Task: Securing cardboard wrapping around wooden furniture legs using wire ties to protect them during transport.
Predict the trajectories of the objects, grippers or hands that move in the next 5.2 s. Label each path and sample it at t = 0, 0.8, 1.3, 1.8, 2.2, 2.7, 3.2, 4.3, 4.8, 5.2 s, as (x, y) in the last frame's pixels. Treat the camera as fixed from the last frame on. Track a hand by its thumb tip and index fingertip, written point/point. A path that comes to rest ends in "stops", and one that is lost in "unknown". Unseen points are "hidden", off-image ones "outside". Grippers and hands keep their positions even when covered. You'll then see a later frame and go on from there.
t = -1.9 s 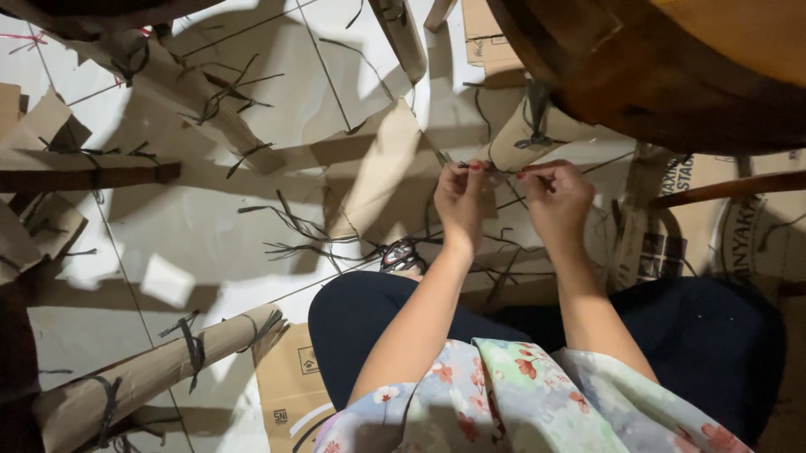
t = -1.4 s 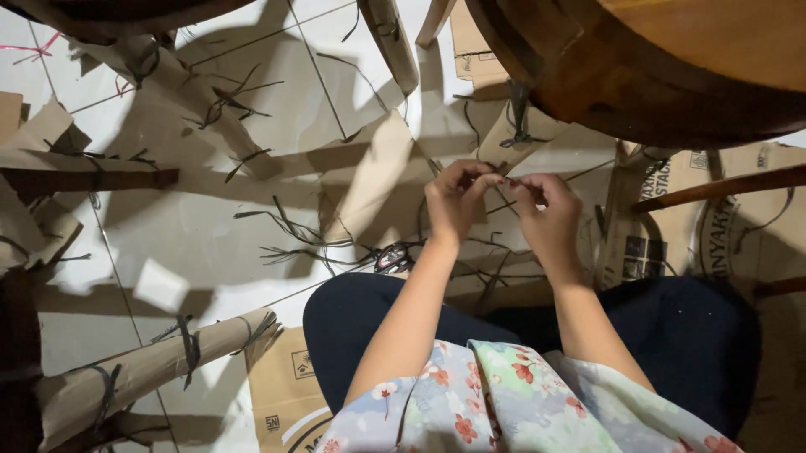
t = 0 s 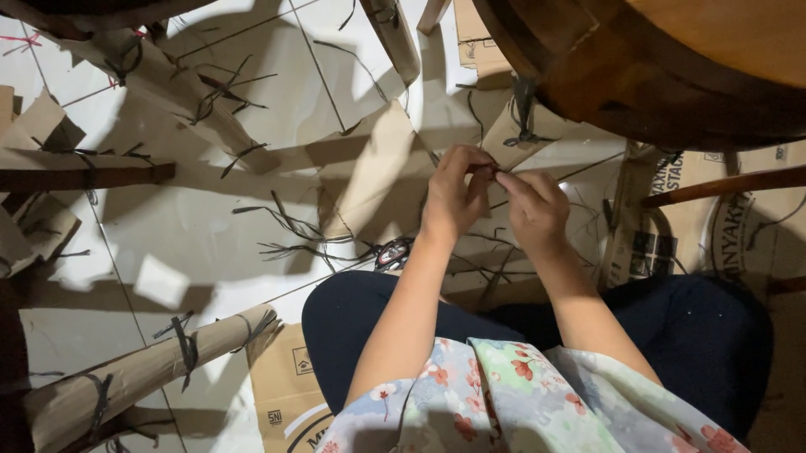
black plastic tie: hidden hidden hidden hidden (476, 238) (476, 238) (487, 239) (516, 243) (504, 231) (491, 205)
left hand: (482, 164)/(487, 160) (486, 183)/(464, 144) (483, 183)/(462, 161) (473, 165)/(449, 154) (446, 179)/(448, 167) (427, 194)/(442, 170) (427, 197)/(435, 178) (481, 207)/(491, 217) (474, 216)/(482, 220) (483, 204)/(486, 203)
right hand: (513, 177)/(497, 174) (502, 182)/(499, 180) (497, 186)/(491, 180) (508, 177)/(508, 173) (516, 250)/(516, 243) (476, 264)/(474, 263) (457, 241)/(459, 245) (544, 229)/(541, 222) (523, 233)/(521, 223) (500, 206)/(498, 203)

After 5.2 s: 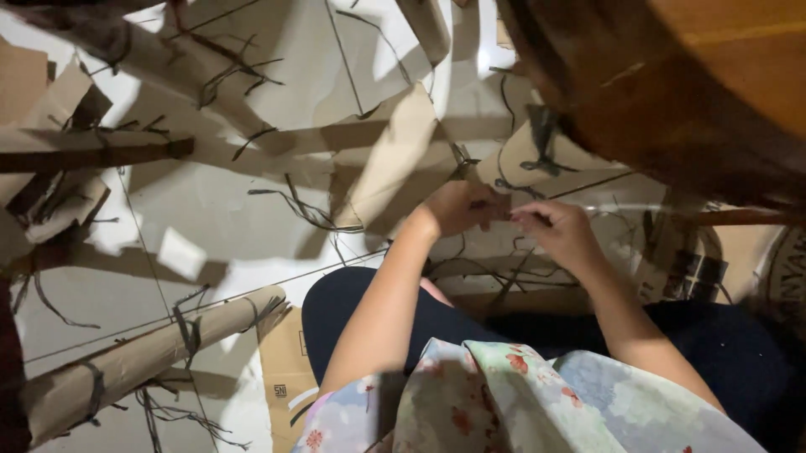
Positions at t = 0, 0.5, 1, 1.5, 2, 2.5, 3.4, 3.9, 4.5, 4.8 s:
black plastic tie: (506, 215) (547, 195) (478, 161) (479, 164) (483, 152) (475, 174) (472, 179) (496, 221) (500, 210) (498, 214)
left hand: (499, 213)/(502, 211) (480, 194)/(489, 192) (476, 178)/(480, 175) (472, 175)/(477, 172) (478, 157)/(484, 153) (468, 225)/(463, 224) (483, 231)/(482, 224) (499, 222)/(517, 216) (498, 214)/(507, 211) (496, 217)/(503, 222)
right hand: (518, 216)/(516, 210) (584, 190)/(601, 168) (589, 189)/(611, 164) (541, 154)/(549, 139) (540, 158)/(536, 152) (535, 228)/(528, 213) (506, 229)/(501, 204) (516, 248)/(506, 238) (516, 222)/(509, 202) (502, 226)/(505, 207)

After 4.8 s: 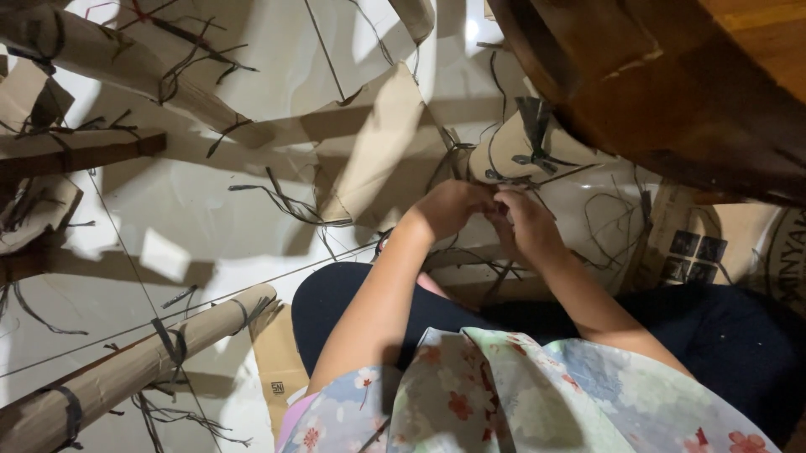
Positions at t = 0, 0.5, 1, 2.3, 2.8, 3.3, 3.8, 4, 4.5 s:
black plastic tie: (491, 201) (492, 201) (482, 192) (480, 188) (478, 193) (472, 189) (468, 183) stops
left hand: (489, 203)/(497, 209) (488, 204)/(505, 203) (489, 191)/(482, 190) (490, 191)/(478, 188) (483, 222)/(475, 203) (474, 205)/(471, 204) (441, 179)/(450, 180) (445, 156)/(456, 162) (446, 140)/(457, 156)
right hand: (496, 212)/(499, 192) (497, 207)/(498, 186) (494, 207)/(485, 209) (486, 198)/(496, 214) (480, 209)/(477, 219) (478, 205)/(473, 196) (480, 202)/(479, 192) (493, 200)/(487, 194) (507, 199)/(499, 194)

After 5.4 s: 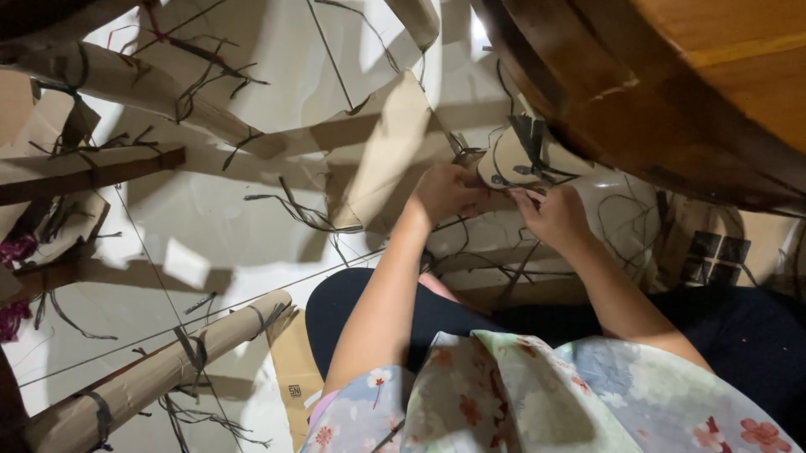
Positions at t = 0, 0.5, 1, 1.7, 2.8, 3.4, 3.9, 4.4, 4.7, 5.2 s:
left hand: (490, 188)/(482, 184) (485, 187)/(484, 184) (491, 190)/(489, 188) (491, 195)/(486, 192) (492, 194)/(480, 201) stops
right hand: (511, 184)/(515, 196) (517, 203)/(511, 197) (497, 221)/(489, 215) (483, 199)/(487, 203) (486, 201)/(486, 198) (491, 202)/(490, 196) (505, 197)/(498, 193) (494, 195)/(494, 191) (496, 195)/(498, 192) (499, 196)/(503, 198)

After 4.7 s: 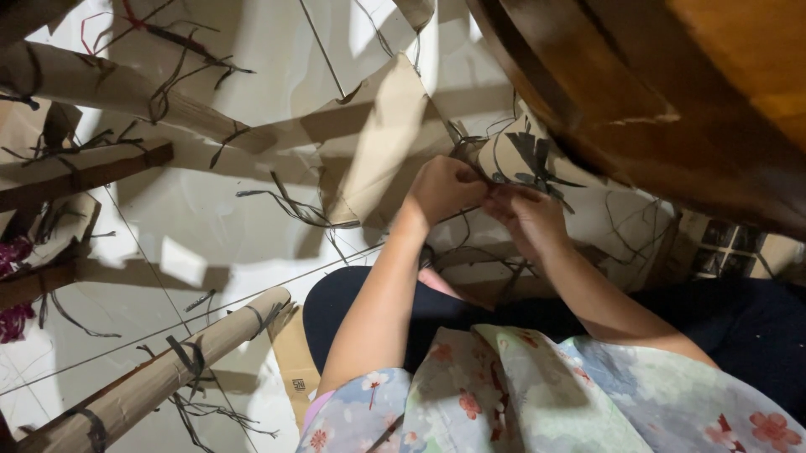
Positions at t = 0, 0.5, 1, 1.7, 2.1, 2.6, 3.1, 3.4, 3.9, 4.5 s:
left hand: (490, 190)/(476, 194) (492, 189)/(475, 202) (496, 195)/(488, 182) (493, 196)/(488, 187) (480, 197)/(479, 191) (476, 192)/(479, 186) (436, 195)/(434, 180) (429, 243)/(430, 217) (496, 303)/(489, 296) (481, 287)/(458, 267)
right hand: (495, 191)/(497, 187) (498, 192)/(502, 193) (503, 199)/(500, 200) (505, 203)/(500, 202) (505, 206)/(499, 202) (514, 196)/(508, 201) (518, 248)/(522, 237) (508, 272)/(506, 262) (497, 270)/(494, 253) (440, 243)/(443, 224)

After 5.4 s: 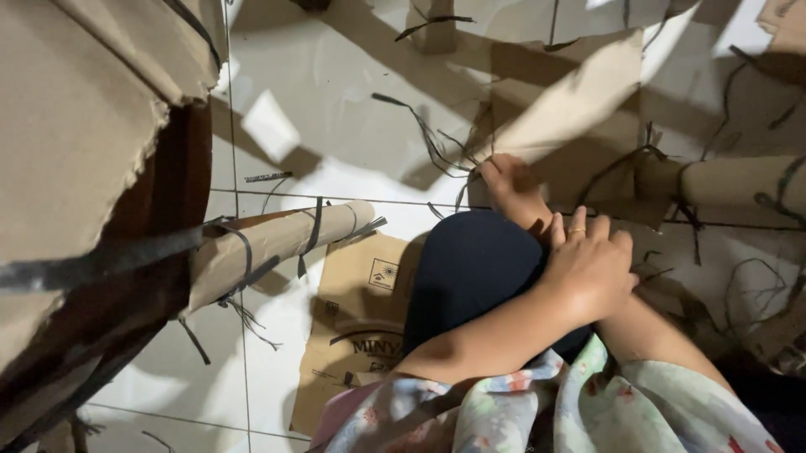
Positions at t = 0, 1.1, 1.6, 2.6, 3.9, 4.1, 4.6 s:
long black plastic tie: (453, 145) (529, 208) (426, 142) (709, 354) (771, 291) (763, 297) outside
black plastic tie with a wide end: (413, 116) (413, 116) (404, 123) hidden (773, 288) (784, 295) outside
left hand: (636, 283)/(618, 252) (669, 287)/(705, 289) (613, 250)/(595, 233) (757, 384)/(705, 326) (662, 273)/(648, 269) (655, 267)/(644, 263) (683, 338)/(669, 324)
right hand: (491, 178)/(487, 176) (538, 203)/(535, 194) (445, 181)/(445, 154) (676, 305)/(660, 289) (780, 299)/(778, 325) (792, 308)/(788, 329) outside

